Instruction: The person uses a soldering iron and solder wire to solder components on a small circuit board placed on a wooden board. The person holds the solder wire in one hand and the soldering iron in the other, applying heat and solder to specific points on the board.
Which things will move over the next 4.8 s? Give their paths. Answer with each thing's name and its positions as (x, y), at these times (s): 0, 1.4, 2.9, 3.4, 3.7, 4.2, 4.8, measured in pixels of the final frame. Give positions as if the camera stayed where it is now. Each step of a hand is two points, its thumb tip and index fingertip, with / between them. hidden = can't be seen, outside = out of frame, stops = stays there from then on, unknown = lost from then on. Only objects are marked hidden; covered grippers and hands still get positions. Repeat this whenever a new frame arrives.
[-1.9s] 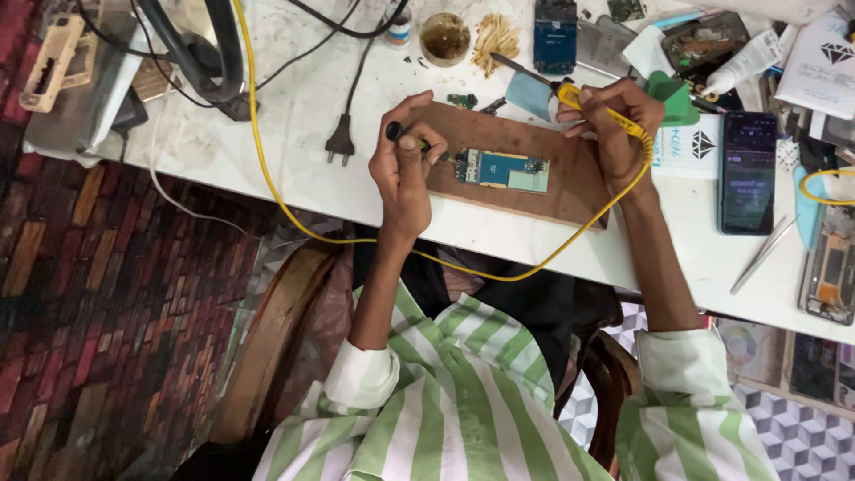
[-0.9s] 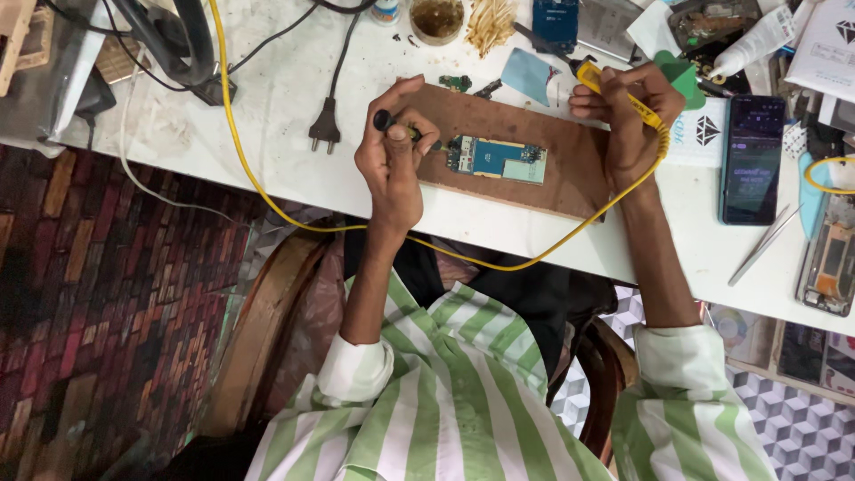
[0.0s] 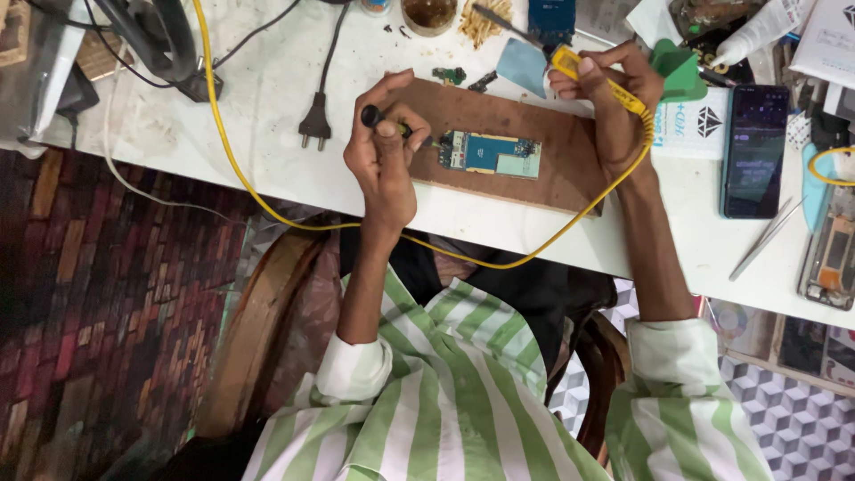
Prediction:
yellow soldering iron: (569, 63) (616, 57) (657, 224) (653, 217) (646, 212) stops
black and green precision screwdriver: (397, 127) (388, 129) (393, 158) stops
left hand: (387, 123)/(407, 75) (372, 116)/(401, 78) (384, 155)/(410, 122) stops
right hand: (587, 57)/(587, 65) (658, 66)/(636, 43) (700, 235)/(670, 221) (684, 208)/(649, 223) (678, 206)/(644, 218) stops

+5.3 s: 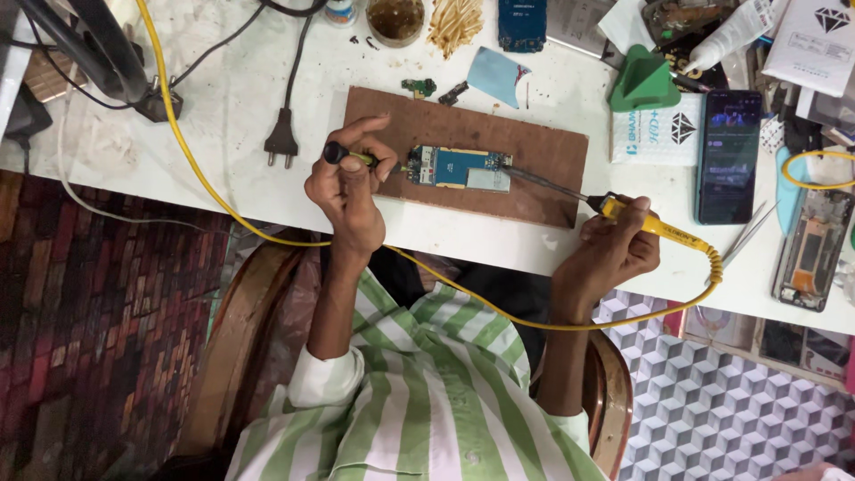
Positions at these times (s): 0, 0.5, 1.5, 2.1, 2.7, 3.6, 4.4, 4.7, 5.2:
yellow soldering iron: (615, 208) (614, 210) (614, 201) (612, 206) (616, 209) (613, 212) (610, 212) (611, 216) (599, 222)
right hand: (648, 204)/(612, 215) (648, 204)/(610, 221) (645, 202)/(610, 201) (644, 206)/(612, 202) (649, 210)/(614, 210) (647, 211)/(615, 214) (645, 209)/(615, 217) (642, 214)/(610, 215) (631, 218)/(612, 221)

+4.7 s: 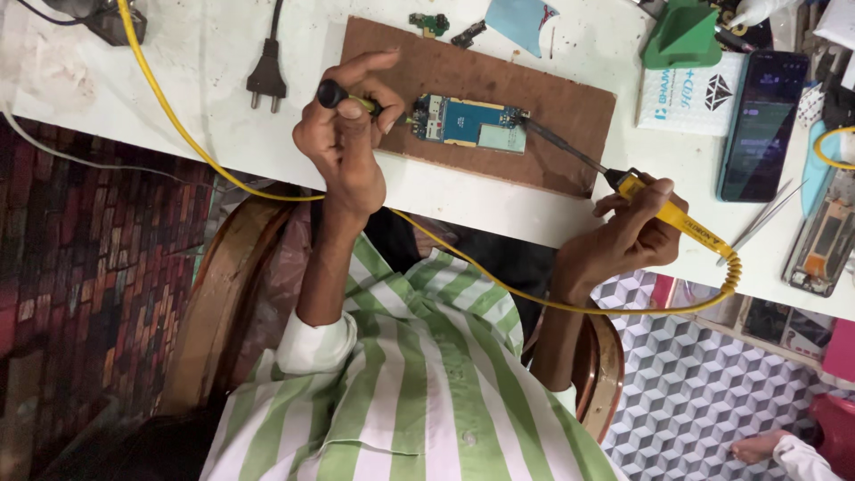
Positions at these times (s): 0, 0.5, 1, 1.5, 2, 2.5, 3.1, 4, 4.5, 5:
yellow soldering iron: (633, 187) (623, 194) (643, 186) (640, 186) (639, 182) (647, 179) (661, 197) (643, 180) (646, 183) (640, 176)
left hand: (350, 104)/(386, 56) (355, 102)/(389, 54) (357, 103)/(390, 54) (360, 100)/(392, 57) (349, 101)/(376, 62) (349, 103)/(367, 106) (352, 97)/(390, 59) stops
right hand: (670, 187)/(632, 187) (662, 192)/(636, 193) (684, 188)/(638, 197) (680, 182)/(637, 190) (680, 181)/(653, 185) (685, 176)/(653, 184) (706, 202)/(663, 210) (681, 178)/(644, 187) (683, 179)/(643, 184) (678, 177)/(638, 182)

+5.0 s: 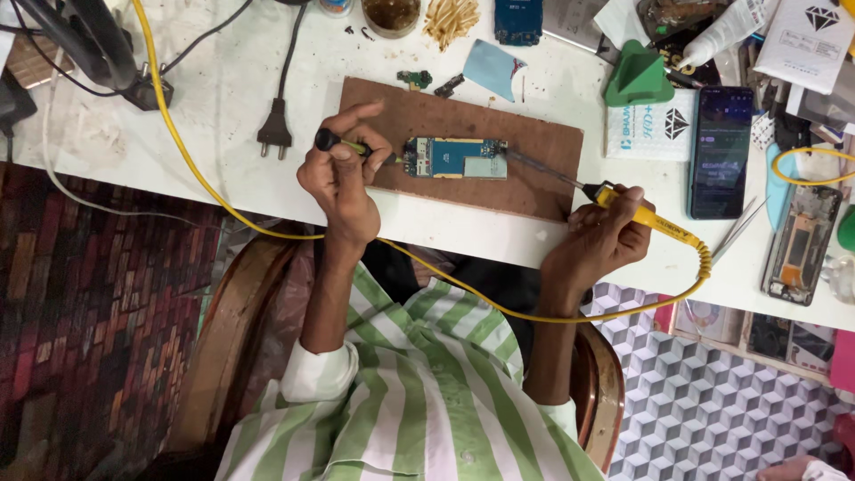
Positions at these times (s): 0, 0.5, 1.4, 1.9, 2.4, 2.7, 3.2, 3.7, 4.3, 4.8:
yellow soldering iron: (608, 198) (609, 198) (606, 197) (606, 197) (604, 192) (604, 187) (587, 123) (610, 172) (672, 222) (651, 214)
black and green precision screwdriver: (351, 147) (348, 143) (351, 146) (350, 147) (353, 147) (351, 146) (372, 126) (403, 118) (344, 140) (361, 166)
small blue circuit board with metal socket and pale label: (456, 158) (456, 158) (456, 158) (456, 158) (456, 158) (456, 158) (456, 158) (456, 158) (456, 158) (481, 146)
left hand: (342, 142)/(375, 104) (338, 142)/(373, 102) (340, 144)/(376, 104) (338, 145)/(375, 102) (340, 145)/(379, 102) (338, 141)/(378, 97) (360, 119)/(405, 82) (402, 106)/(438, 87) (327, 132)/(349, 118) (342, 168)/(360, 158)
right hand: (640, 196)/(607, 204) (645, 198)/(611, 197) (639, 195)/(606, 197) (638, 192)/(604, 196) (638, 188)/(604, 195) (635, 180)/(609, 189) (581, 113)/(582, 125) (614, 158)/(601, 166) (703, 238)/(682, 226) (680, 241)/(658, 214)

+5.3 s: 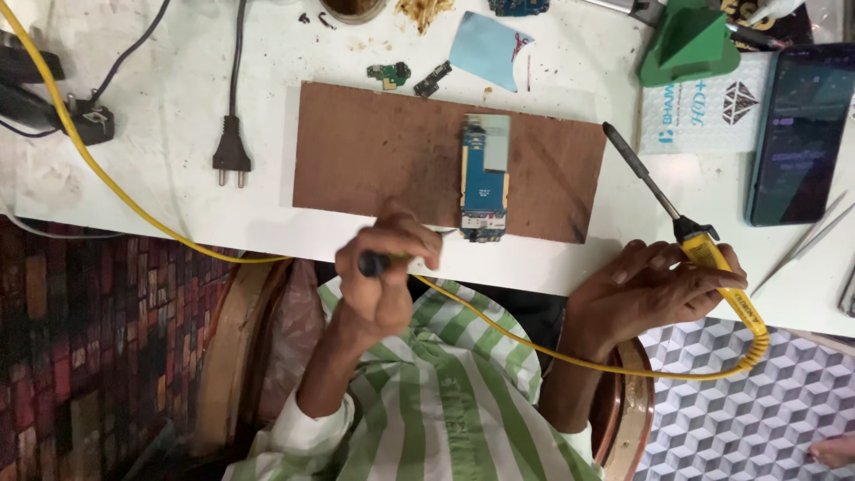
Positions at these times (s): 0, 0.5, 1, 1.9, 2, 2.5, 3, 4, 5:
yellow soldering iron: (700, 249) (704, 241) (707, 243) (696, 231) (692, 229) (681, 231) (694, 228) (696, 232) (697, 235)
black and green precision screwdriver: (397, 254) (505, 134) (376, 193) (380, 171) (391, 168) (307, 206) (331, 236) (399, 212) (413, 169)
small blue circuit board with metal socket and pale label: (485, 178) (499, 186) (482, 197) (476, 208) (476, 211) (483, 235) (483, 235) (483, 235) (493, 204)
left hand: (395, 268)/(416, 242) (498, 140)/(506, 146) (383, 207)/(402, 186) (387, 182)/(407, 167) (390, 176)/(410, 162) (228, 197)/(274, 200) (249, 231)/(299, 239) (400, 200)/(413, 196) (424, 161)/(449, 132)
right hand: (725, 281)/(713, 248) (743, 281)/(718, 237) (745, 283)/(724, 237) (734, 262)/(702, 232) (728, 259)/(698, 232) (722, 261)/(687, 234) (736, 251)/(700, 232) (735, 256)/(702, 235) (752, 246)/(700, 234)

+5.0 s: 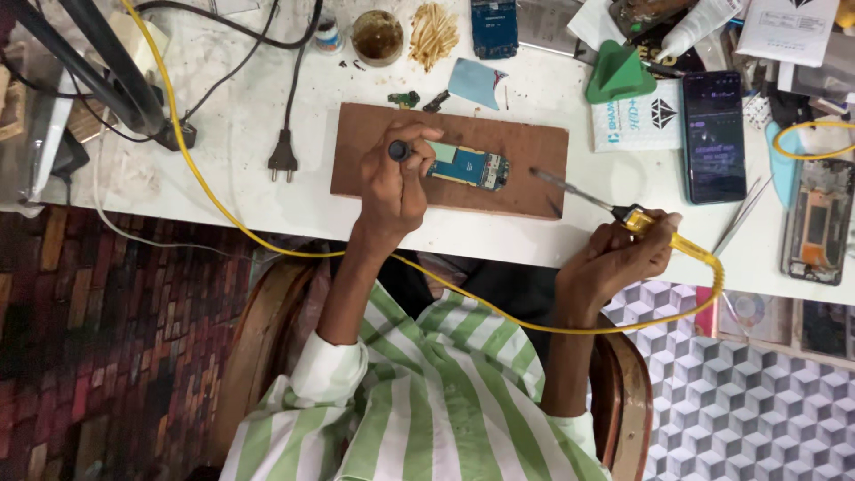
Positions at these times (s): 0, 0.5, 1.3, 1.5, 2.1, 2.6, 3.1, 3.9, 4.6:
yellow soldering iron: (640, 223) (638, 218) (617, 204) (611, 201) (587, 176) (581, 164) (628, 173) (610, 208) (620, 221)
black and green precision screwdriver: (409, 155) (386, 161) (386, 165) (383, 165) (387, 166) (377, 165) (375, 165) (385, 174) (383, 171)
small blue circuit board with metal socket and pale label: (462, 166) (452, 163) (446, 165) (446, 165) (446, 165) (435, 159) (433, 159) (431, 169) (442, 162)
left hand: (416, 146)/(434, 132) (381, 155)/(406, 129) (383, 162)/(409, 133) (381, 160)/(407, 134) (381, 163)/(409, 130) (372, 160)/(402, 129) (368, 160)/(402, 124) (389, 163)/(413, 147) (384, 165)/(411, 148)
right hand: (680, 225)/(643, 223) (681, 212)/(649, 218) (659, 199)/(627, 211) (651, 193)/(623, 206) (607, 160)/(601, 164) (610, 159)/(601, 158) (671, 172)/(634, 174) (655, 204)/(627, 206) (665, 216)/(634, 217)

